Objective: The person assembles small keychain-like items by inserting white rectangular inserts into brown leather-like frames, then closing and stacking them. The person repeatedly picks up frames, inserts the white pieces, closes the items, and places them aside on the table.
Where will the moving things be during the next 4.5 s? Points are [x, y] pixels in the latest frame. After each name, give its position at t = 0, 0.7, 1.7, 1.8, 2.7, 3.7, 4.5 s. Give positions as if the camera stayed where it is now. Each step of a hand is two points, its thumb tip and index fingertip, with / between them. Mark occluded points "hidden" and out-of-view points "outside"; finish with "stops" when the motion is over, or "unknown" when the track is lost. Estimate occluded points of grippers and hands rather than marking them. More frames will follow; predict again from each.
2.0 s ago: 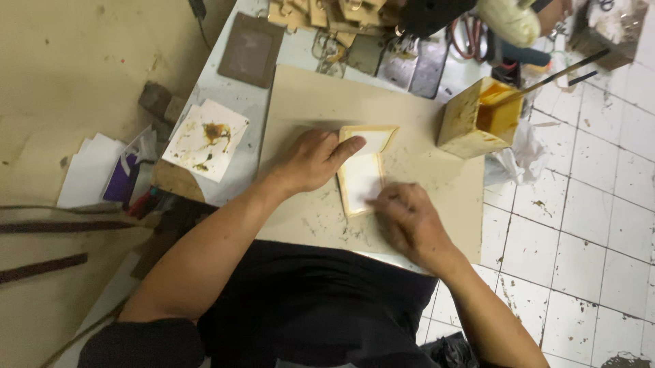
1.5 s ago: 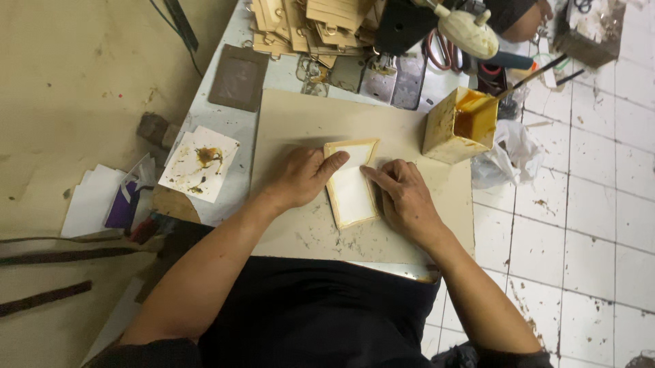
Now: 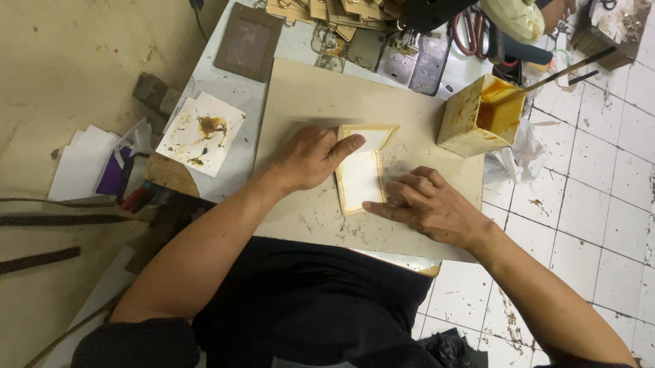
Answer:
tan folding card holder with white lining: [360, 167] [363, 167] [382, 156] [388, 170] [376, 172] [365, 140] [366, 144]
left hand: [359, 134]/[327, 163] [362, 136]/[327, 165] [349, 176]/[330, 156] [362, 177]/[333, 129] [364, 161]/[375, 149] [362, 126]/[346, 138] [364, 126]/[343, 139]
right hand: [395, 211]/[365, 206] [413, 210]/[387, 195] [397, 162]/[467, 108] [400, 164]/[454, 108] [461, 158]/[481, 116] [362, 173]/[342, 152] [367, 193]/[346, 182]

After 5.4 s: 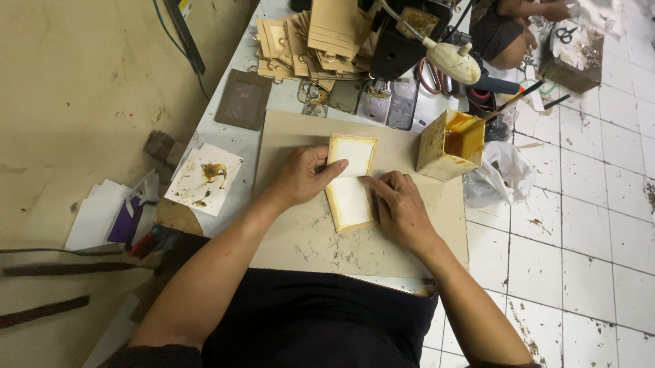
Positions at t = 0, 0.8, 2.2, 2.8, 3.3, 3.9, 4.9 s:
tan folding card holder with white lining: [350, 181] [351, 182] [349, 184] [348, 183] [352, 189] [460, 281] [459, 290]
left hand: [353, 160]/[337, 176] [350, 163]/[331, 177] [341, 167]/[324, 179] [344, 169]/[324, 180] [347, 170]/[322, 181] [461, 262]/[458, 248] [318, 206]/[314, 196]
right hand: [380, 194]/[361, 181] [393, 223]/[375, 214] [391, 228]/[369, 221] [359, 218]/[345, 218] [382, 214]/[381, 177] [490, 277]/[512, 210] [472, 299]/[489, 281]

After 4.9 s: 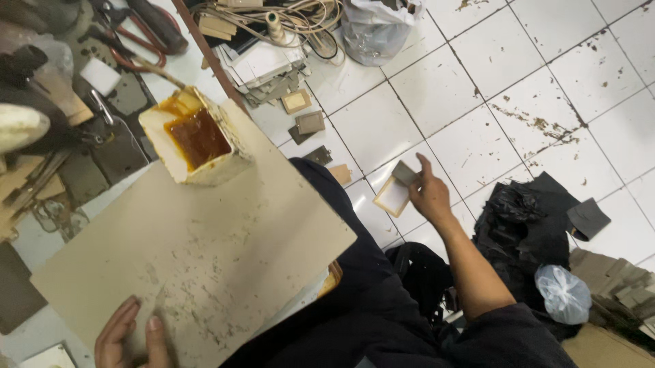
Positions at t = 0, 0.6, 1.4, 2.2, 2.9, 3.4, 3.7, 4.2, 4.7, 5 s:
tan folding card holder with white lining: [397, 188] [335, 89] hidden hidden hidden hidden hidden hidden hidden hidden
tan folding card holder with white lining: outside outside outside outside [169, 314] [150, 319] [143, 318] [139, 323] [151, 317] [155, 293]
left hand: [152, 316]/[137, 313] [168, 311]/[147, 300] [46, 360]/[50, 338] outside [146, 291]/[130, 269] [182, 348]/[157, 304] [95, 319]/[111, 293] [99, 315]/[121, 293] [113, 304]/[129, 285] [133, 281]/[133, 304]
right hand: [413, 186]/[417, 154] [355, 99]/[374, 65] [287, 210]/[282, 183] [221, 265]/[198, 241] [223, 313]/[180, 280] [200, 315]/[145, 278] [198, 320]/[150, 266] [224, 203]/[191, 142] [220, 192]/[201, 147] [205, 198]/[200, 180]

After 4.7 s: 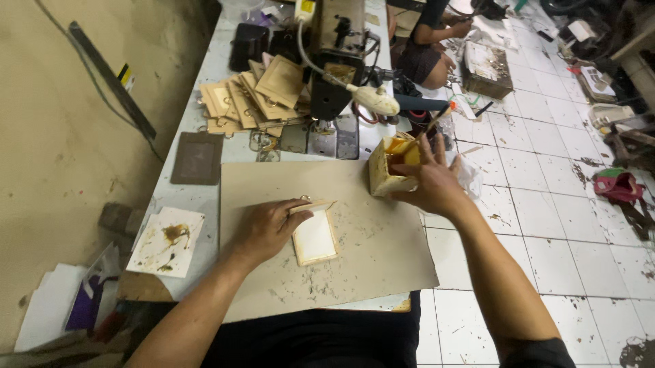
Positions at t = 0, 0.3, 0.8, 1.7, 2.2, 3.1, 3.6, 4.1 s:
tan folding card holder with white lining: [314, 233] [302, 226] [294, 222] [299, 218] [299, 218] [306, 217] stops
left hand: [307, 208]/[309, 207] [306, 207]/[277, 224] [304, 192]/[282, 215] stops
right hand: [387, 197]/[391, 170] [404, 190]/[405, 181] [306, 233]/[299, 230] [317, 258]/[298, 254] [321, 273]/[301, 270] [343, 218]/[326, 210] [348, 234]/[331, 229] [350, 235]/[331, 230]

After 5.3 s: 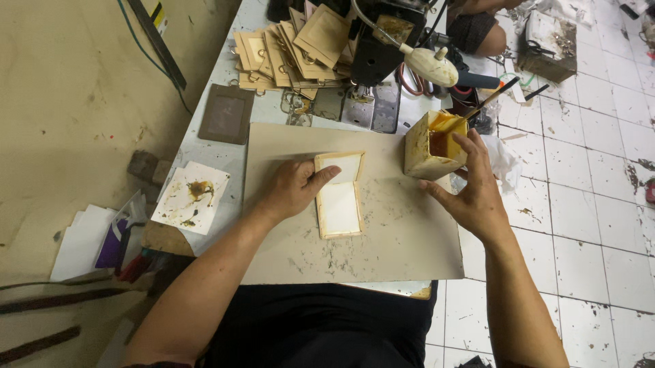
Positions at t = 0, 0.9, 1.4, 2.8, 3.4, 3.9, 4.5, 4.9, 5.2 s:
right hand: [417, 184]/[454, 133] [424, 180]/[434, 143] [426, 178]/[434, 150] [401, 222]/[399, 205] [365, 220]/[358, 212] stops

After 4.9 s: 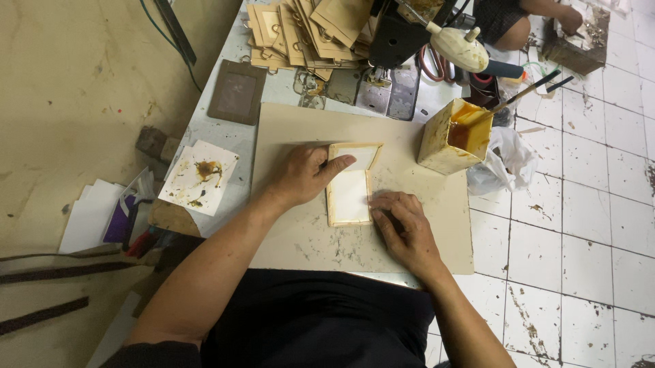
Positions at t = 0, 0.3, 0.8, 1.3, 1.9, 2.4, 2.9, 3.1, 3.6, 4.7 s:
right hand: [374, 212]/[366, 203] [374, 213]/[368, 204] [374, 212]/[368, 208] [376, 212]/[368, 206] [379, 188]/[366, 177] [383, 221]/[367, 211] [347, 199]/[332, 183] [342, 196]/[331, 185] [350, 239]/[329, 227] [392, 231]/[372, 220]

